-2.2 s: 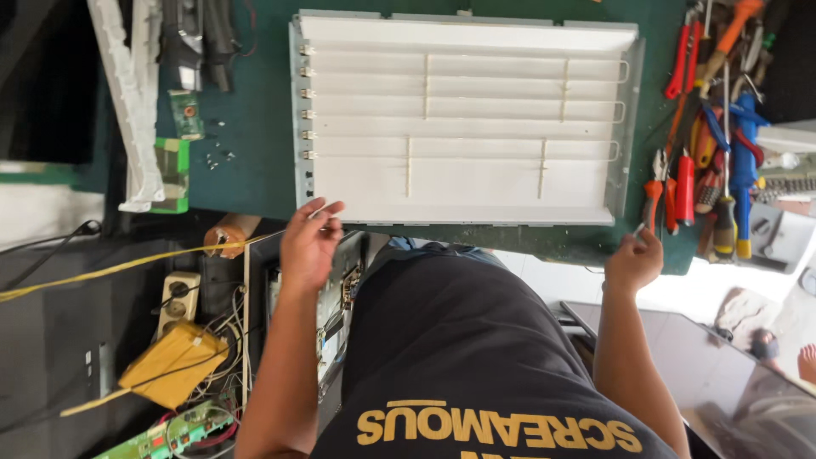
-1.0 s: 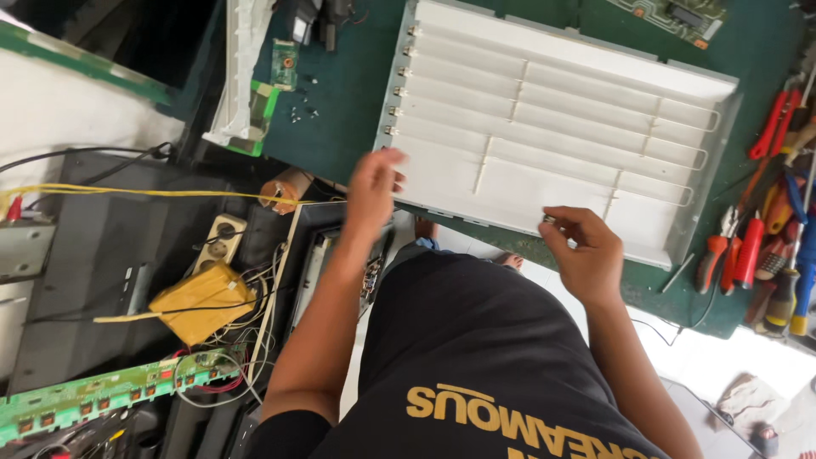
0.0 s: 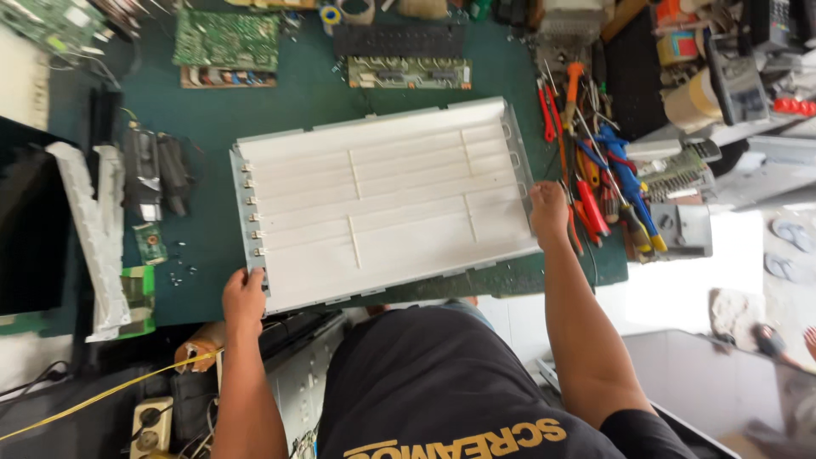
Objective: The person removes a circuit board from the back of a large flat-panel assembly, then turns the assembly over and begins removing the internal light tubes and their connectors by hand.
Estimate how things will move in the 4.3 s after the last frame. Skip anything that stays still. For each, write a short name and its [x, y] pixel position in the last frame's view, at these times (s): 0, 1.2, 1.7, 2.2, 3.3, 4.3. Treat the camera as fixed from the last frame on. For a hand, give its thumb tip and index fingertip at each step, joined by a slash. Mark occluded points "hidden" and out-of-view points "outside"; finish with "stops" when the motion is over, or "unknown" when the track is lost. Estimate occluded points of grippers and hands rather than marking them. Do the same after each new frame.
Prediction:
white backlight tray with metal frame and light tubes: [383, 204] [631, 86] [734, 63] [782, 69] [747, 81] [815, 88]
small black lamp connector: hidden [555, 112] [595, 62] [616, 66] [614, 83] [686, 96]
left hand: [260, 267]/[258, 270] [545, 183]/outside [653, 185]/outside [704, 211]/[663, 13] [647, 210]/[646, 25] [729, 219]/[749, 13]
right hand: [536, 188]/[538, 182] [557, 148]/[568, 108] [586, 110]/[619, 55] [617, 115]/[626, 58] [610, 115]/[651, 82] [678, 106]/[721, 92]

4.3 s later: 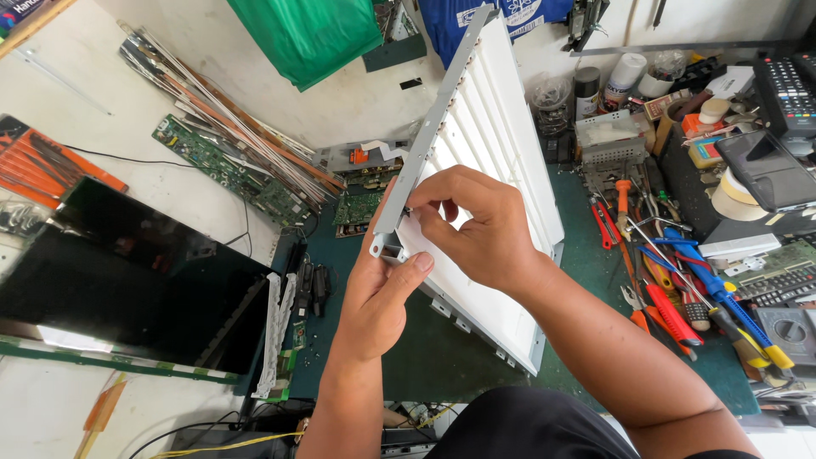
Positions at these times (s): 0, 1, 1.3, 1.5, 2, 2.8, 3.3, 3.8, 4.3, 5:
white backlight tray with metal frame and light tubes: [474, 198] [486, 194] [485, 192] [485, 193] [497, 193] [496, 193] [500, 190] [504, 192] [516, 189] [512, 188]
small black lamp connector: [407, 210] hidden hidden hidden [427, 212] hidden hidden hidden hidden hidden
left hand: [424, 258]/[397, 183] [436, 264]/[405, 188] [444, 267]/[413, 189] [449, 268]/[415, 187] [443, 267]/[414, 187] [454, 271]/[418, 190] [462, 272]/[423, 188] [462, 269]/[420, 186] [472, 269]/[432, 182] [469, 272]/[427, 183]
right hand: [423, 214]/[410, 208] [422, 223]/[424, 211] [434, 225]/[433, 209] [437, 226]/[434, 211] [432, 227]/[435, 209] [441, 225]/[441, 215] [444, 224]/[455, 218] [441, 220]/[450, 225] [452, 216]/[453, 216] [454, 220]/[455, 226]

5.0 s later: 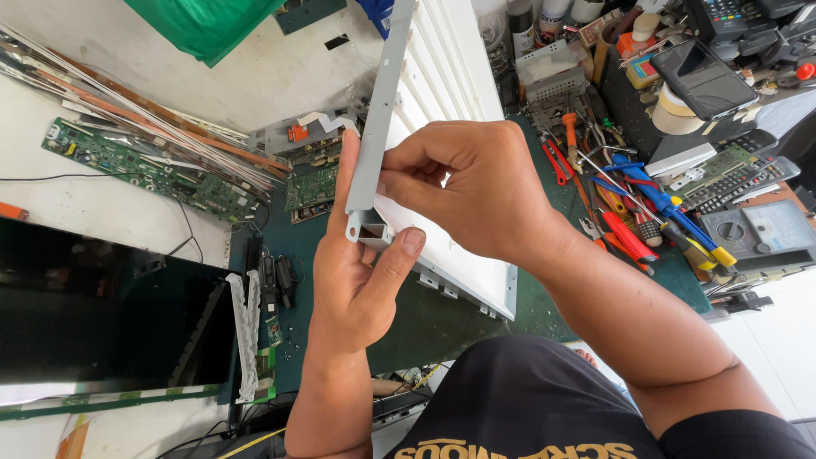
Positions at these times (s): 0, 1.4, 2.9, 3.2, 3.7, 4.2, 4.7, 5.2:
white backlight tray with metal frame and light tubes: [440, 138] [372, 236] [290, 282] [300, 269] [304, 241] [382, 181] [412, 153] [429, 166]
small black lamp connector: hidden hidden [215, 327] [220, 320] [289, 207] [363, 167] [363, 133] [331, 132]
right hand: [384, 185]/[386, 192] [367, 270]/[401, 256] [287, 329]/[286, 320] [223, 340]/[212, 316] [300, 226]/[304, 204] [375, 181]/[375, 162] [378, 151]/[375, 125] [353, 136]/[344, 121]

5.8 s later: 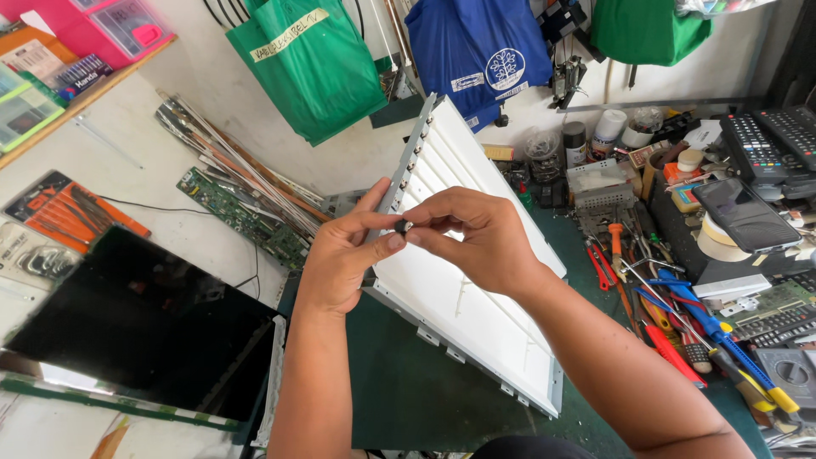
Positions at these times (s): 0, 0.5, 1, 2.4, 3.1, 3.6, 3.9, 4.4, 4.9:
white backlight tray with metal frame and light tubes: [467, 255] [473, 257] [469, 258] [474, 248] [448, 250] [453, 261] [448, 247] [481, 235] [480, 223]
small black lamp connector: hidden hidden hidden hidden [356, 259] [350, 251] [364, 237] [390, 208] hidden
small black lamp connector: [402, 227] [411, 220] [412, 220] hidden [368, 236] [364, 231] [378, 219] [405, 194] hidden
left hand: [405, 247]/[402, 226] [353, 213]/[397, 186] [363, 210]/[404, 183] [380, 211]/[415, 179] [354, 247]/[356, 205] [350, 243]/[355, 194] [359, 228]/[375, 195] [393, 209]/[407, 159] [404, 206]/[397, 162]
right hand: [410, 242]/[409, 222] [420, 237]/[422, 223] [418, 235]/[419, 224] [420, 236]/[422, 230] [543, 322]/[544, 322] [627, 410]/[626, 413] [641, 431]/[639, 431] [631, 427]/[631, 418] [616, 388]/[620, 380]

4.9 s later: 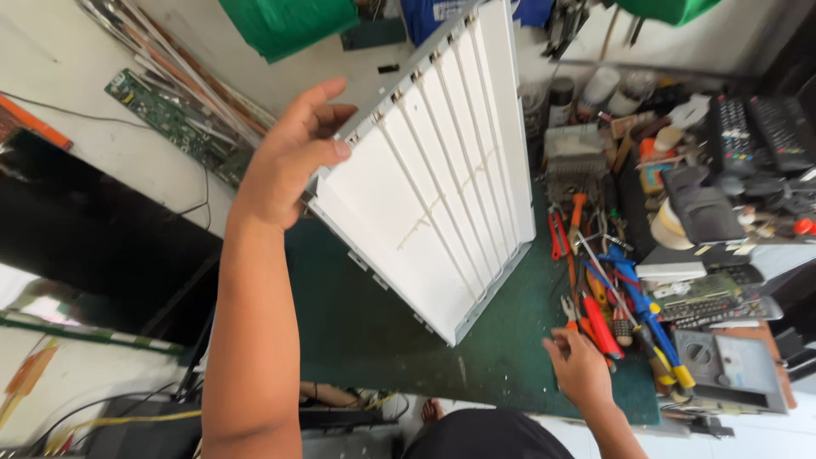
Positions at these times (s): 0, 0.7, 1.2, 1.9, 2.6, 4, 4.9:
white backlight tray with metal frame and light tubes: [433, 179] [446, 218] [407, 229] [426, 198] [449, 193] [451, 188] [425, 182]
small black lamp connector: hidden hidden [429, 241] hidden hidden hidden [430, 207]
small black lamp connector: hidden hidden [435, 203] hidden hidden hidden [440, 173]
left hand: [345, 148]/[345, 91] [392, 140]/[388, 105] [412, 186]/[425, 170] [441, 137]/[450, 121] [412, 130]/[417, 123] [404, 127]/[409, 125] [454, 158]/[461, 149]
right hand: [548, 348]/[554, 341] [495, 136]/[482, 125] [462, 161]/[455, 155] [418, 134]/[421, 116] [433, 127]/[417, 111] [421, 125]/[410, 109] [482, 154]/[456, 120]

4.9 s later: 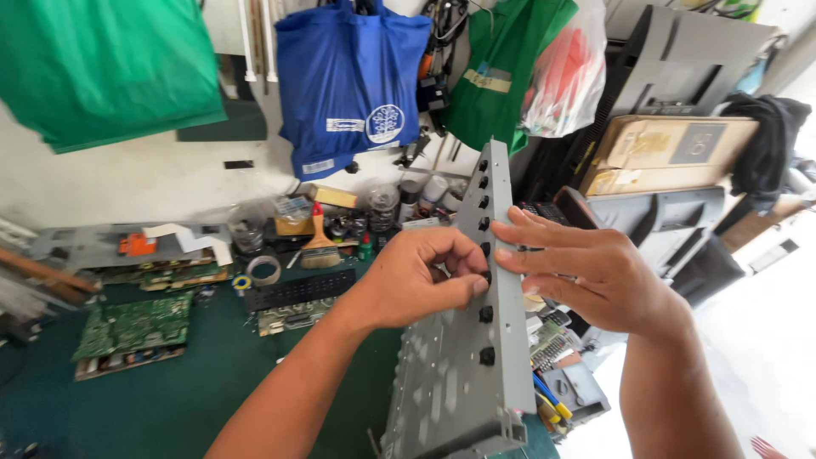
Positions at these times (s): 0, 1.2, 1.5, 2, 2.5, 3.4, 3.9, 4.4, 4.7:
white backlight tray with metal frame and light tubes: [465, 325] [461, 310] [463, 311] [458, 313] [447, 308] [455, 341] [461, 327] [488, 329] [475, 341]
small black lamp connector: [487, 356] [499, 370] [505, 372] [500, 379] [458, 353] hidden hidden hidden [511, 355]
small black lamp connector: [486, 314] [494, 325] [499, 326] [493, 333] [457, 311] hidden hidden hidden [506, 317]
left hand: [481, 292]/[482, 281] [485, 300]/[486, 294] [488, 301]/[492, 296] [483, 299]/[485, 293] [451, 289]/[451, 277] [409, 320]/[392, 285] [408, 259]/[406, 247] [487, 261]/[482, 245] [499, 263]/[495, 248]
right hand: [531, 291]/[507, 259] [541, 344]/[511, 268] [549, 357]/[513, 269] [542, 354]/[507, 267] [501, 335]/[472, 254] [453, 240]/[435, 217] [459, 241]/[442, 228] [529, 265]/[520, 241] [528, 266]/[518, 242]

